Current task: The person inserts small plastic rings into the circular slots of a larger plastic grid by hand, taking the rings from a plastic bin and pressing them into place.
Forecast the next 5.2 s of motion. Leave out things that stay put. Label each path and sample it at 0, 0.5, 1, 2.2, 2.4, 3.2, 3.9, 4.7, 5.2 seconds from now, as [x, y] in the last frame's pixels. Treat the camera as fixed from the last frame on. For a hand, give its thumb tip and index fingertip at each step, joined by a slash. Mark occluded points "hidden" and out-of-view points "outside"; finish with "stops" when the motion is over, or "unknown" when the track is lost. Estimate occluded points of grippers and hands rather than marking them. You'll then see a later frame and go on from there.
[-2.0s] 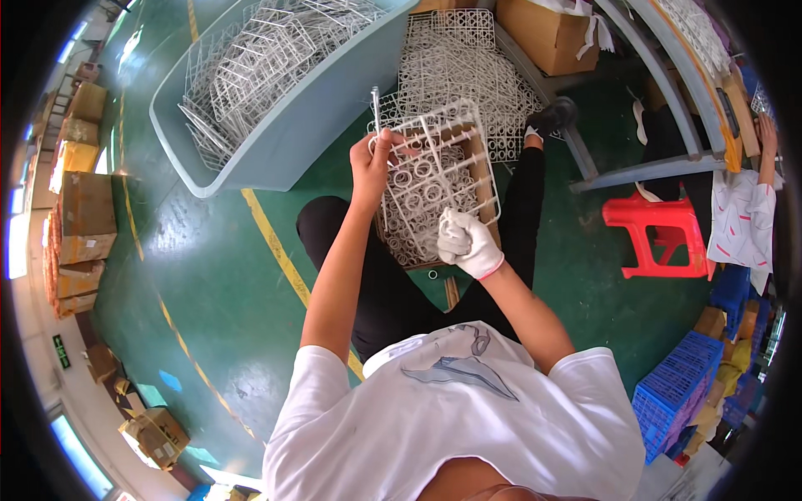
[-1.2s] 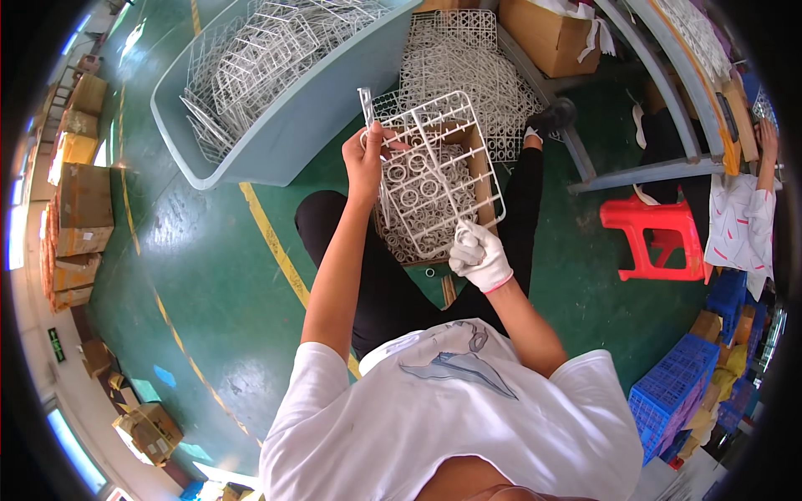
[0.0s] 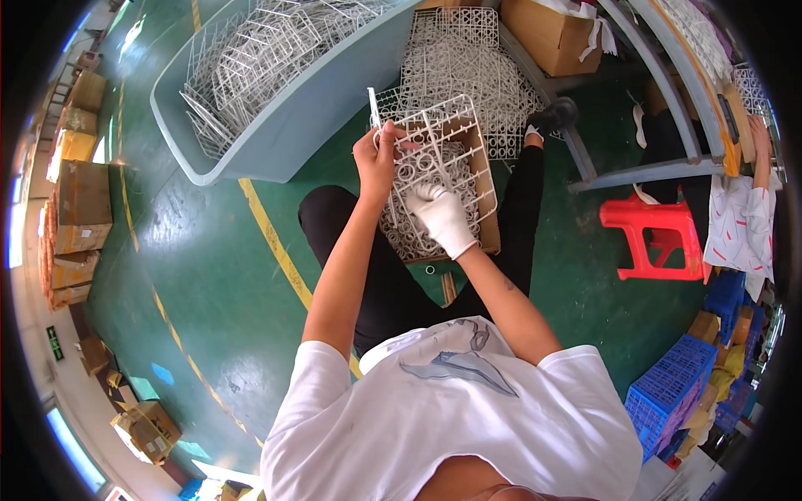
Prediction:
white plastic grid with a few rings: [434, 165] [429, 167] [424, 163] [439, 152] [440, 157] [418, 174] [448, 210] [420, 190] [270, 89]
empty white plastic grid: [375, 109] [372, 114] [367, 111] [386, 143] [390, 142] [352, 133] [402, 225] [414, 193] [264, 87]
stack of white plastic rings: [427, 192] [412, 181] hidden hidden hidden hidden hidden hidden hidden
left hand: [387, 123]/[400, 138] [391, 126]/[403, 140] [385, 122]/[397, 137] [423, 160]/[410, 174] [429, 164]/[415, 176] [388, 142]/[390, 151] [351, 198]/[362, 230] [395, 229]/[395, 209] [242, 120]/[241, 103]
right hand: [408, 194]/[410, 203] [403, 186]/[406, 186] [423, 180]/[416, 194] [422, 179]/[417, 176] [424, 180]/[416, 184] [483, 195]/[486, 192] [500, 179]/[490, 177] [498, 169]/[489, 167] [459, 210]/[456, 217]

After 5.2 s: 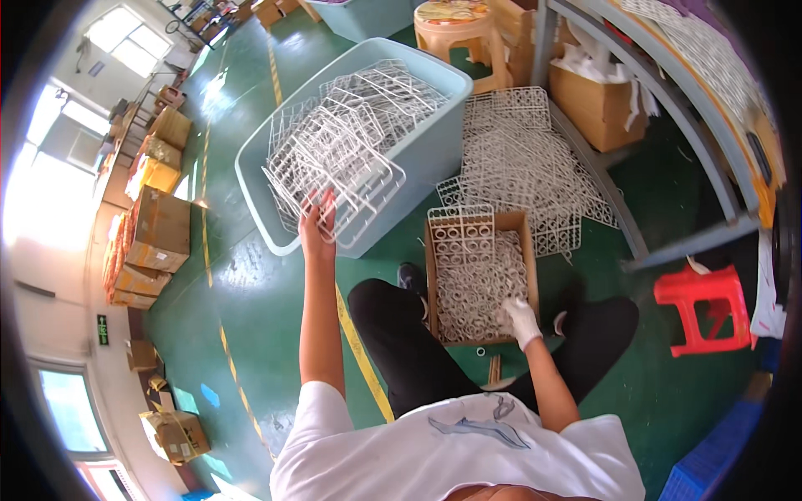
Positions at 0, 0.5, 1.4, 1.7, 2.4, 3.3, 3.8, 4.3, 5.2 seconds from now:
white plastic grid with a few rings: [338, 182] [328, 147] hidden hidden hidden hidden hidden hidden hidden
empty white plastic grid: [333, 179] [325, 148] hidden hidden hidden hidden hidden hidden hidden
white plastic grid with rows of rings: [461, 238] [461, 238] [461, 238] [461, 238] [461, 238] [461, 238] [461, 238] [477, 238] [472, 256]
left hand: [314, 209]/[313, 193] [296, 164]/[290, 148] [477, 301]/[478, 285] [487, 363]/[495, 361] [521, 363]/[528, 363] [497, 389]/[506, 390] [470, 295]/[472, 281] [443, 232]/[446, 218] [425, 252]/[432, 244]
right hand: [505, 298]/[503, 304] [507, 306]/[503, 311] [515, 312]/[495, 314] [528, 312]/[517, 315] [589, 270]/[589, 271] [567, 258]/[567, 259] [516, 268]/[517, 255] [443, 373]/[457, 354] [508, 267]/[509, 261]

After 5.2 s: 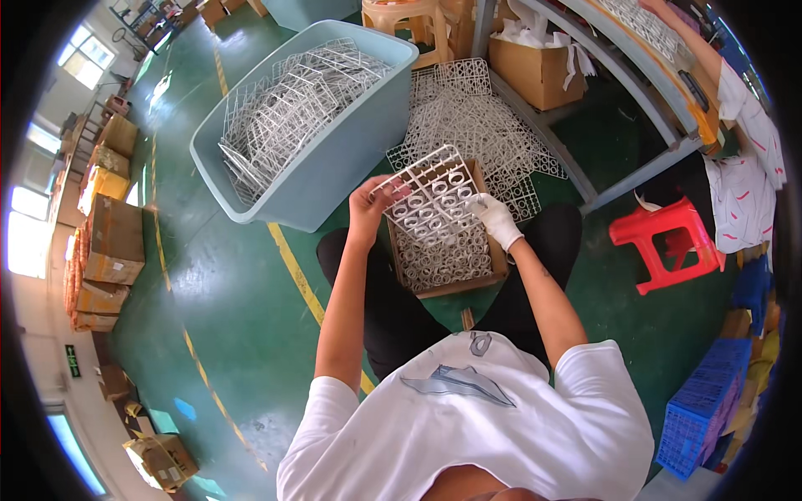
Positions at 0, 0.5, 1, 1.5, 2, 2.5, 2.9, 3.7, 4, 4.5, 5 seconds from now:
white plastic grid with rows of rings: [432, 195] [419, 205] [424, 215] [425, 216] [422, 214] [420, 214] [426, 217] [428, 214] [430, 216] [428, 211] [439, 219]
left hand: [390, 187]/[396, 179] [405, 228]/[409, 216] [419, 236]/[419, 227] [417, 237]/[419, 230] [416, 239]/[416, 230] [414, 238]/[415, 229] [418, 241]/[419, 234] [421, 239]/[422, 233] [423, 241]/[424, 233] [420, 237]/[421, 230] [427, 246]/[430, 237]
right hand: [467, 205]/[467, 201] [463, 214]/[458, 222] [447, 253]/[451, 259] [484, 249]/[493, 268] [464, 241]/[467, 254] [478, 228]/[475, 245] [466, 230]/[469, 241] [460, 249]/[460, 260] [459, 219]/[462, 220] [459, 213]/[456, 217] [461, 227]/[465, 237]

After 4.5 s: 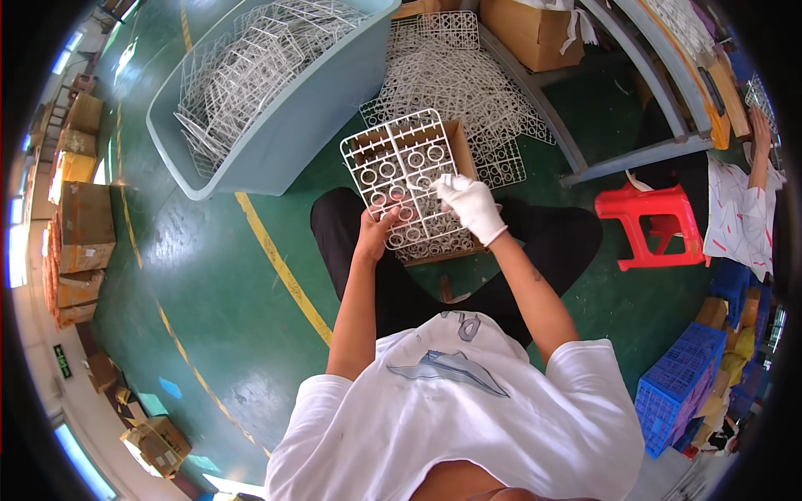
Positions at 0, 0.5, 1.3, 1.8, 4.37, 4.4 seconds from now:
white plastic grid with rows of rings: [405, 179] [417, 188] [407, 182] [411, 187] [426, 195] [428, 195]
left hand: [396, 208]/[397, 199] [403, 218]/[406, 207] [399, 211]/[400, 201] [401, 215]/[402, 207] [418, 226]/[420, 216] [415, 227]/[417, 217]
right hand: [441, 185]/[437, 189] [442, 201]/[446, 213] [443, 186]/[448, 164] [453, 160]/[455, 177] [444, 224]/[453, 206] [442, 226]/[447, 207]

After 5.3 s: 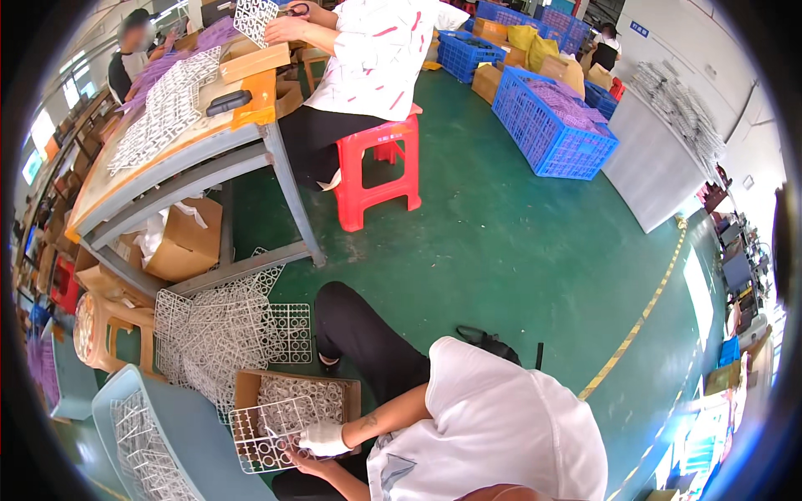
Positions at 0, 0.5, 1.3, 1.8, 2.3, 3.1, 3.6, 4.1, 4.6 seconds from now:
white plastic grid with rows of rings: [276, 435] [277, 459] [275, 445] [277, 452] [275, 455] [276, 453] [284, 445] [274, 434] [280, 427]
stack of white plastic rings: hidden hidden hidden hidden hidden [312, 457] [303, 449] [295, 441] hidden
left hand: [287, 451]/[286, 441] [282, 483]/[276, 468] [270, 467]/[266, 459] [271, 473]/[268, 466] [268, 474]/[265, 466] [268, 469]/[265, 462] [272, 466]/[271, 459] [272, 452]/[270, 446] [274, 444]/[274, 438]
right hand: [310, 450]/[309, 444] [318, 460]/[321, 456] [328, 443]/[327, 439] [330, 448]/[333, 446] [321, 446]/[333, 446] [319, 462]/[320, 458] [312, 456]/[322, 458] [300, 451]/[296, 443] [295, 444]/[309, 448]

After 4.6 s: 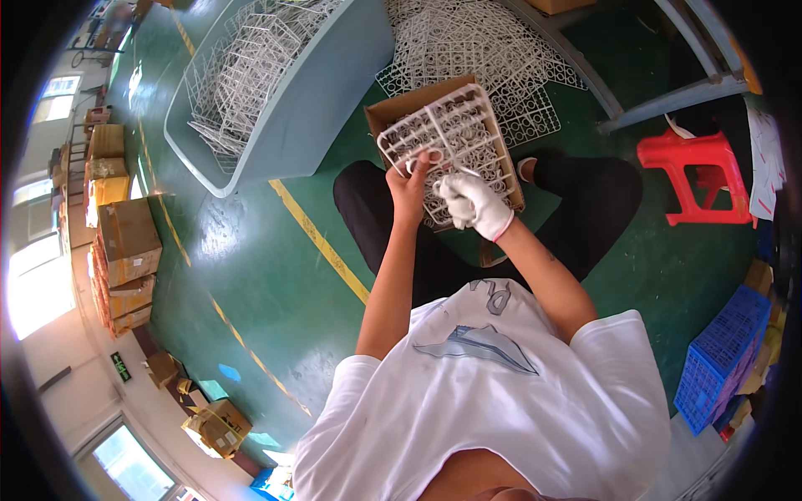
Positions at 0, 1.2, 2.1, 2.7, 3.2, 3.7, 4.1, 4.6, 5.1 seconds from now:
white plastic grid with rows of rings: [446, 153] [445, 148] [447, 139] [446, 150] [463, 157] [451, 146] [448, 137] [452, 136] [352, 109]
stack of white plastic rings: hidden hidden [438, 163] [437, 173] [454, 157] [473, 141] [459, 136] [469, 161] [476, 182]
left hand: [420, 154]/[424, 149] [423, 148]/[429, 143] [395, 147]/[418, 137] [421, 135]/[425, 121] [442, 126]/[449, 111] [426, 125]/[430, 104] [425, 125]/[427, 104] [427, 141]/[431, 124] [294, 137]/[300, 117]
right hand: [445, 184]/[448, 203] [432, 177]/[442, 186] [434, 169]/[432, 164] [433, 176]/[430, 172] [451, 153]/[448, 162] [453, 144]/[447, 143] [436, 143]/[437, 136] [448, 144]/[450, 156] [464, 188]/[468, 194]

